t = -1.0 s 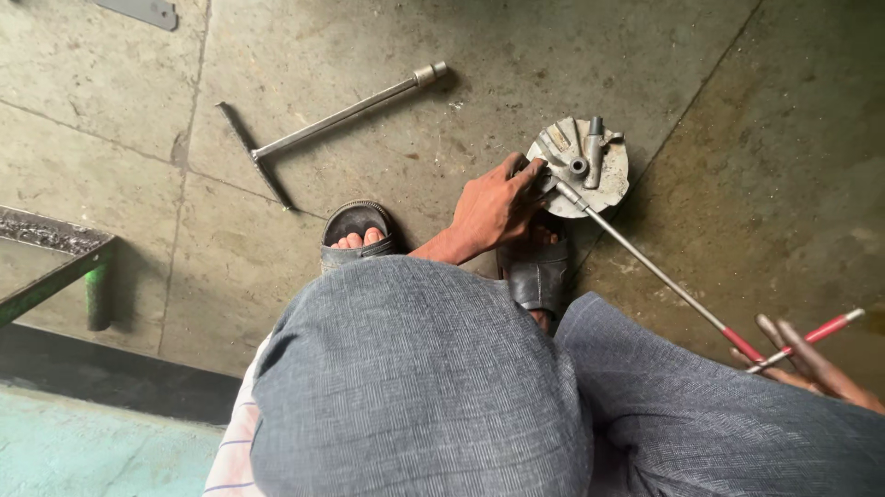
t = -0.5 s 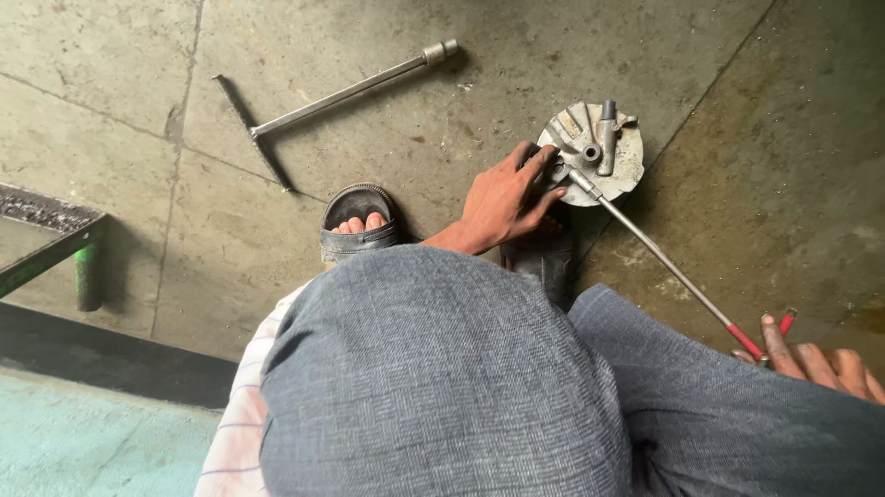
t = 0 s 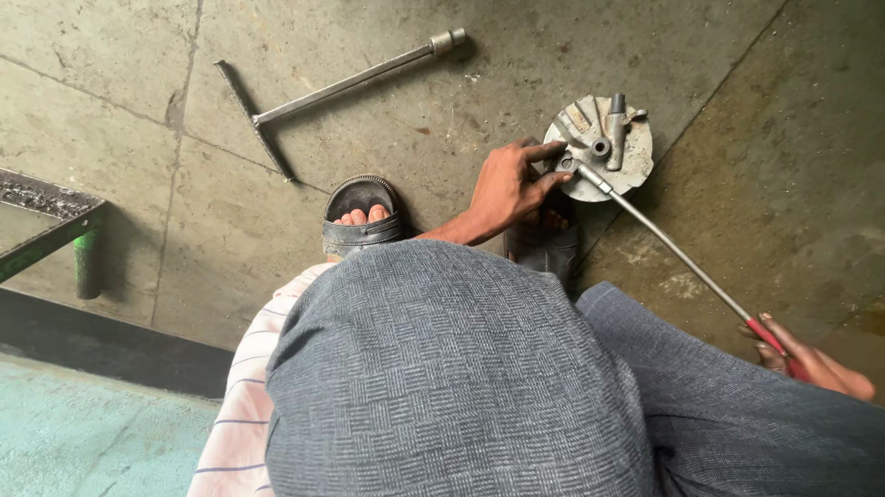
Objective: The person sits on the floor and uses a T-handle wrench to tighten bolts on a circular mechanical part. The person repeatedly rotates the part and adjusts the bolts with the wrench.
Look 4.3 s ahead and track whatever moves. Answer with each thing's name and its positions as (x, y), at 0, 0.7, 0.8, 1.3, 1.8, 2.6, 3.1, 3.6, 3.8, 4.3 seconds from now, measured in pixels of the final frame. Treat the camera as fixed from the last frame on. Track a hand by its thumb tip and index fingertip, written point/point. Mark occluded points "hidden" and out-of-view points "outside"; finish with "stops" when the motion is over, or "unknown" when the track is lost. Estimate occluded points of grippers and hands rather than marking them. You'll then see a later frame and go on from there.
red-handled T-handle socket wrench: (683, 258) (680, 258) (692, 249) (681, 253) (669, 263) (677, 260) (668, 248) (679, 262) (679, 260) (686, 258)
right hand: (781, 339)/(784, 310) (799, 331)/(774, 318) (801, 331)/(773, 320) (785, 332)/(757, 317) (800, 328)/(767, 317) (765, 364)/(789, 329) (783, 317)/(755, 330) (787, 319)/(758, 331) (774, 332)/(763, 300) (826, 340)/(833, 309)

